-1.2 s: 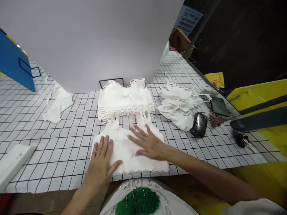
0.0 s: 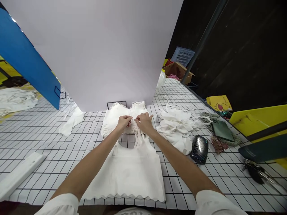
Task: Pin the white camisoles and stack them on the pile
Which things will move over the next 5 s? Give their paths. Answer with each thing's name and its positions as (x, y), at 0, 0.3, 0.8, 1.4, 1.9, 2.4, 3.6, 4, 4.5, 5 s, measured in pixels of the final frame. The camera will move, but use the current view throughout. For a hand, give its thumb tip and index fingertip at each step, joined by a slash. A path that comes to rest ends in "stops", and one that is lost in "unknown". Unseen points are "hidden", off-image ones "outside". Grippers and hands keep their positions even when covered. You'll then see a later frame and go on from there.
left hand: (134, 117)/(131, 119) (132, 115)/(130, 119) (134, 111)/(131, 113) (135, 124)/(136, 128) (140, 136)/(138, 138) (142, 140)/(140, 140) (140, 161)/(139, 159) (141, 161)/(139, 162) (142, 161)/(136, 164) (140, 164)/(136, 165)
right hand: (135, 119)/(136, 121) (132, 118)/(132, 120) (136, 117)/(135, 119) (138, 126)/(134, 127) (143, 136)/(138, 137) (145, 137)/(138, 137) (144, 153)/(144, 158) (143, 156)/(144, 161) (140, 157)/(140, 162) (145, 138)/(141, 134)

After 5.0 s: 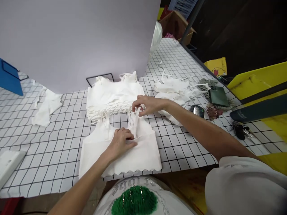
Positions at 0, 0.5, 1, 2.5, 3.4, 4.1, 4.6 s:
small stack of white camisoles: (122, 152) (121, 148) (121, 150) (105, 64) (116, 96) stops
left hand: (136, 142)/(132, 144) (132, 141)/(131, 134) (93, 154)/(84, 142) (61, 62)/(60, 62) (93, 94)/(86, 88) (94, 90)/(92, 88) (90, 86)/(90, 88)
right hand: (139, 116)/(134, 113) (136, 109)/(134, 109) (154, 140)/(157, 132) (139, 50)/(138, 50) (136, 86)/(138, 82) (140, 84)/(139, 84) (140, 83)/(139, 83)

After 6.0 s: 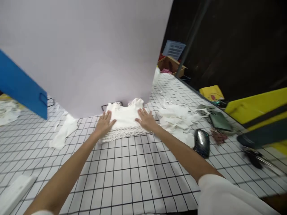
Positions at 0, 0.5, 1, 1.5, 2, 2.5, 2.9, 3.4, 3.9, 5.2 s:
white camisole: hidden (176, 127) (202, 121) (148, 167) (140, 166) (143, 164) (135, 168) (131, 156) (122, 148) (135, 161)
left hand: (115, 119)/(111, 112) (111, 129)/(108, 118) (145, 140)/(142, 126) (136, 160)/(133, 154) (127, 179)/(127, 176) (116, 164)/(118, 168) (117, 171)/(115, 168) (100, 151)/(102, 161) (89, 144)/(86, 146) (90, 131)/(96, 136)
right hand: (134, 118)/(135, 111) (174, 122)/(173, 121) (198, 96)/(188, 98) (161, 138)/(160, 134) (143, 159)/(143, 161) (148, 142)/(149, 144) (154, 143)/(154, 138) (159, 154)/(149, 142) (162, 155)/(156, 145) (163, 145)/(163, 134)

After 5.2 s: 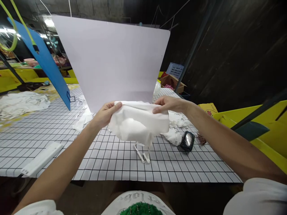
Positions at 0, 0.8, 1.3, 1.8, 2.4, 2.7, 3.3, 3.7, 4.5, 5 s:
white camisole: (139, 121) (146, 126) (135, 117) (135, 101) (132, 139) (134, 154) (136, 161) (136, 161) (135, 161) (134, 158)
left hand: (123, 102)/(121, 109) (139, 115)/(137, 116) (111, 115)/(106, 115) (108, 89)/(102, 86) (109, 138)/(116, 137) (105, 163)/(114, 163) (117, 164)/(120, 150) (113, 145)/(115, 141) (117, 115)/(119, 117) (122, 134)/(121, 132)
right hand: (153, 114)/(155, 114) (142, 111)/(143, 111) (170, 95)/(171, 99) (162, 94)/(164, 91) (156, 137)/(156, 141) (159, 162)/(157, 163) (156, 154)/(153, 144) (164, 156)/(159, 152) (128, 123)/(125, 123) (121, 129)/(123, 132)

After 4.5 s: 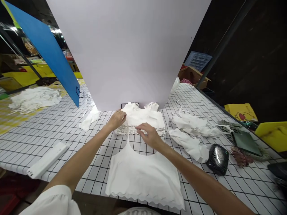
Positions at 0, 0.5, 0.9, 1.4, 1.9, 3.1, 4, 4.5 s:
left hand: (125, 116)/(127, 118) (129, 144)/(129, 139) (127, 150)/(126, 146) (129, 151)/(126, 149) (129, 160)/(128, 155) (130, 161)/(128, 163) stops
right hand: (137, 129)/(133, 129) (128, 137)/(131, 140) (135, 142)/(135, 143) (127, 152)/(128, 153) (131, 149)/(132, 152) (130, 156)/(132, 159) (131, 156)/(134, 160) (127, 156)/(129, 155)

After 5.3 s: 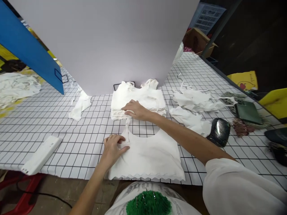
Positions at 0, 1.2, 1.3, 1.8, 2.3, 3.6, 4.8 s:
left hand: (126, 146)/(124, 142) (163, 123)/(160, 123) (163, 123)/(159, 126) (155, 156)/(154, 149) (161, 136)/(159, 142) (152, 144)/(151, 145) (153, 145)/(152, 148)
right hand: (124, 112)/(121, 111) (161, 117)/(160, 116) (162, 115)/(158, 114) (163, 129)/(160, 130) (163, 119)/(158, 125) (156, 140)/(157, 141) (156, 140)/(158, 143)

